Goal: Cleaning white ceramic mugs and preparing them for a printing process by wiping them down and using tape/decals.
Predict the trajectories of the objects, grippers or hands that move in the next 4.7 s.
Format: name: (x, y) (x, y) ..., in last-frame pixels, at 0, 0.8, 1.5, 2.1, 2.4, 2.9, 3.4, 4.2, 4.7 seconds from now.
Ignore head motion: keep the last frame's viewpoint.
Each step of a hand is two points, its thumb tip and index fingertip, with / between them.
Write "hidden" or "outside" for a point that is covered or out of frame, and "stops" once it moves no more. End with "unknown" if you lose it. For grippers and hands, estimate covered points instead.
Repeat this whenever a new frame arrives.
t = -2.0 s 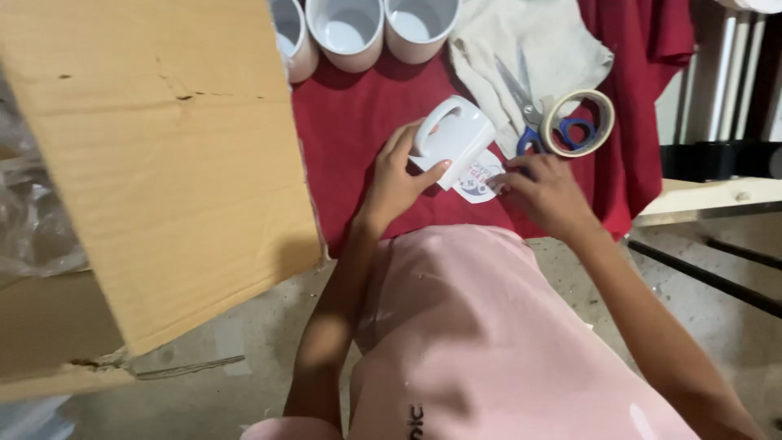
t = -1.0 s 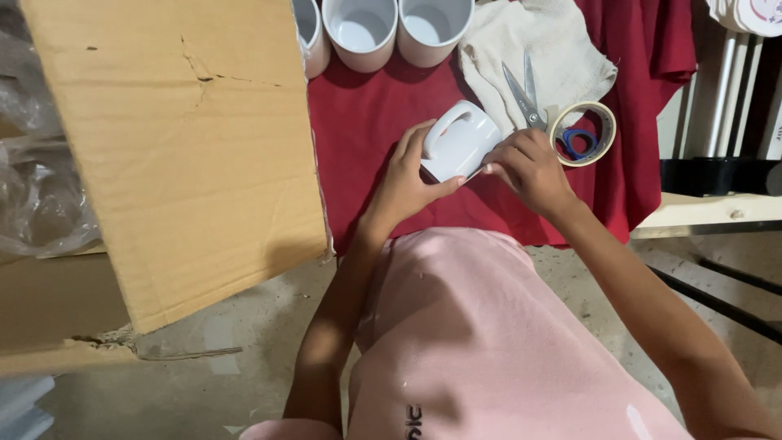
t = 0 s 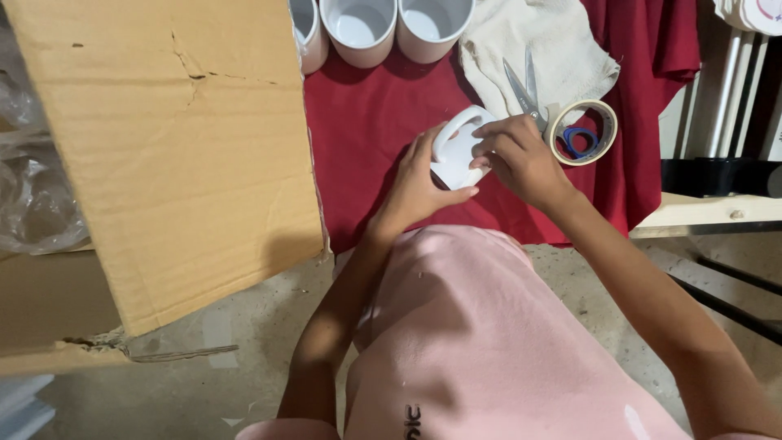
white ceramic mug: (464, 147) (477, 151) (501, 156) (462, 169) (460, 146) (534, 52) (557, 64) (529, 4) (519, 18)
printed paper decal: (472, 167) (476, 154) (499, 160) (459, 172) (456, 149) hidden hidden hidden hidden
white cloth: (536, 57) (536, 57) (536, 57) (567, 57) (535, 68) (489, 174) (500, 171) stops
left hand: (474, 190)/(448, 121) (430, 137)/(466, 138) (489, 170)/(477, 132) (434, 171)/(459, 164) (429, 152)/(457, 143) (554, 103)/(516, 20) (549, 94)/(526, 31) (533, 101)/(489, 53) (531, 92)/(477, 49)
right hand: (478, 163)/(481, 153) (557, 94)/(516, 111) (536, 130)/(522, 137) (527, 123)/(549, 77) (537, 135)/(546, 94) (499, 212)/(484, 171) (526, 99)/(590, 22) (531, 52)/outside (513, 61)/outside

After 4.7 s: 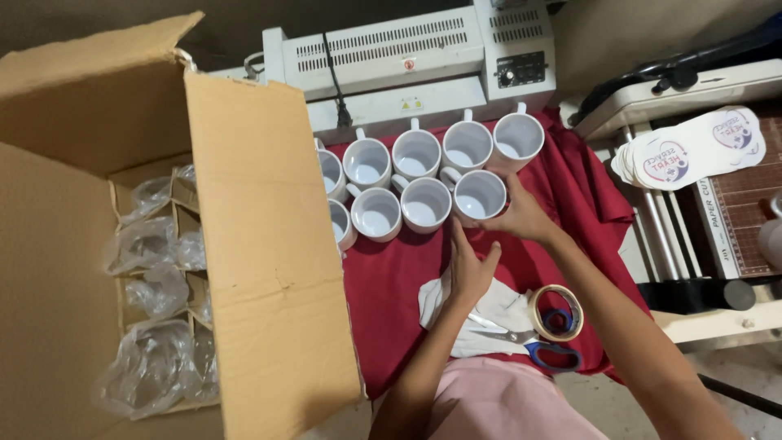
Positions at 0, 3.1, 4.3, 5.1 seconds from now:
white ceramic mug: (479, 198) hidden hidden (459, 199)
left hand: (498, 246)/(453, 216) outside outside outside
right hand: (480, 226)/(489, 169) (127, 428)/(115, 387) outside (428, 322)/(431, 301)

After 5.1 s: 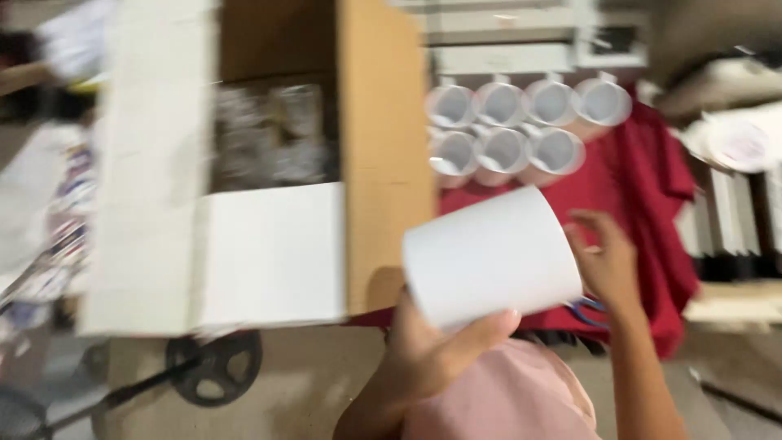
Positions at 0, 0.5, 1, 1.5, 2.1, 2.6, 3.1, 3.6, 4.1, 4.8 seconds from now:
white ceramic mug: (491, 259) (507, 224) (524, 233) (546, 237) (554, 244) (571, 225) (589, 209) (649, 226) (655, 200) (625, 221)
white cloth: hidden (532, 245) (646, 212) (644, 228) (765, 256) (774, 271) (632, 220) (665, 280) (736, 228) (704, 214)
left hand: (501, 318)/(491, 268) (533, 232)/(517, 229) (546, 262)/(538, 253) (558, 264)/(559, 254) (533, 269)/(513, 235) (567, 227)/(557, 209) (594, 223)/(574, 196) (618, 180)/(623, 172) (703, 232)/(620, 182) (652, 225)/(637, 203)
right hand: (569, 234)/(573, 218) (533, 283)/(531, 247) (644, 229)/(688, 209) (667, 238)/(686, 232) outside (758, 223)/outside (614, 223)/(668, 177) (711, 218)/(688, 168) (702, 191)/(685, 166) (705, 269)/(692, 224)

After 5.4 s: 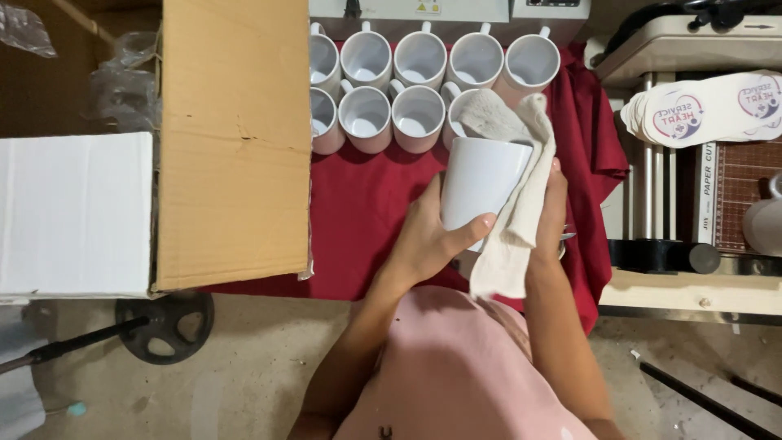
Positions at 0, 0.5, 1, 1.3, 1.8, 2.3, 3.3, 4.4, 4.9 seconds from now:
white ceramic mug: (481, 189) (473, 179) (456, 165) (454, 164) (429, 165) (438, 179) (483, 191) (463, 213) (450, 202)
white cloth: (516, 196) (535, 215) (492, 196) (489, 208) (494, 236) (561, 234) (549, 213) (621, 219) (490, 148)
left hand: (490, 219)/(474, 177) (476, 208)/(448, 161) (472, 202)/(415, 147) (466, 206)/(416, 152) (438, 201)/(435, 170) (424, 198)/(439, 179) (485, 222)/(467, 182) (414, 224)/(465, 202) (429, 228)/(447, 192)
right hand: (556, 163)/(520, 151) (512, 169)/(512, 157) (500, 177)/(505, 146) (495, 176)/(498, 158) (497, 164)/(502, 156) (484, 209)/(497, 189) (554, 222)/(551, 196) (564, 239)/(569, 211) (499, 175)/(485, 154)

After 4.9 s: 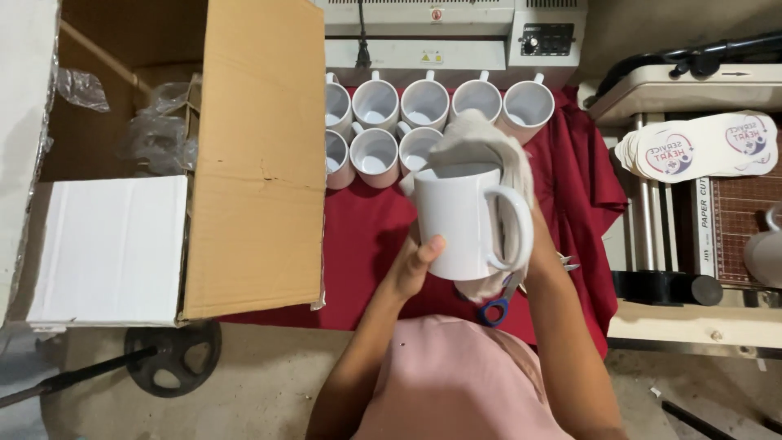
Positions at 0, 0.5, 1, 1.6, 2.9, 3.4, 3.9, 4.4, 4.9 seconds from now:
white ceramic mug: (458, 221) (429, 215) (428, 201) (447, 214) (442, 195) (407, 196) (451, 234) (462, 254) (429, 231)
white cloth: (495, 171) (477, 229) (471, 245) (482, 233) (454, 233) (457, 259) (498, 263) (509, 283) (462, 267)
left hand: (440, 245)/(455, 212) (377, 210)/(454, 213) (414, 207)/(425, 196) (431, 214)/(441, 246) (444, 214)/(427, 205) (421, 206)/(397, 206) (428, 241)/(452, 231) (459, 288)/(457, 227) (414, 251)/(435, 202)
right hand: (505, 196)/(490, 177) (471, 212)/(464, 189) (479, 238)/(466, 204) (489, 238)/(488, 201) (454, 267)/(467, 221) (465, 241)/(450, 211) (476, 224)/(468, 206) (500, 238)/(485, 233) (464, 231)/(458, 219)

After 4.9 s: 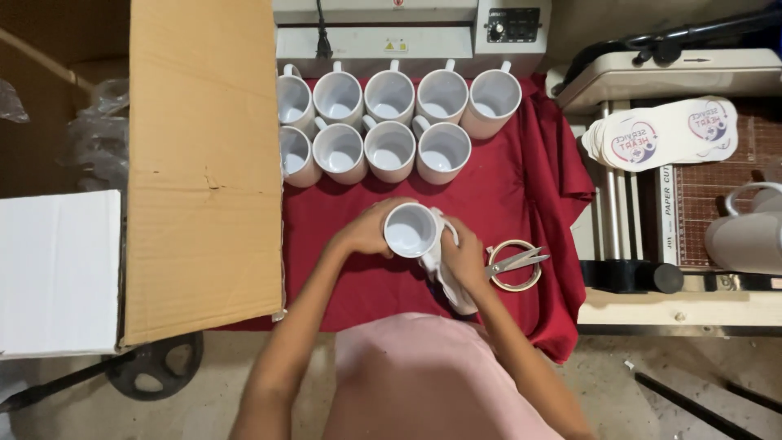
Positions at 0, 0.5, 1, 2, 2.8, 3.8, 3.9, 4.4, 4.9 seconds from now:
white ceramic mug: (411, 231) (412, 207) (414, 217) (430, 232) (427, 234) (457, 240) (458, 239) (452, 233) hidden
white cloth: (446, 266) (432, 265) (422, 176) (412, 238) (423, 247) (463, 272) (469, 274) (514, 277) (467, 230)
left hand: (397, 252)/(416, 200) (397, 195)/(408, 179) (424, 251)/(386, 210) (415, 240)/(404, 224) (393, 247)/(404, 209) (466, 234)/(473, 226) (470, 238)/(474, 229) (437, 239)/(461, 208) (434, 243)/(448, 204)
right hand: (448, 229)/(441, 217) (446, 238)/(439, 230) (430, 219)/(421, 188) (427, 248)/(426, 231) (420, 249)/(419, 245) (454, 260)/(457, 255) (457, 252)/(456, 249) (536, 275)/(520, 279) (471, 285)/(456, 238)

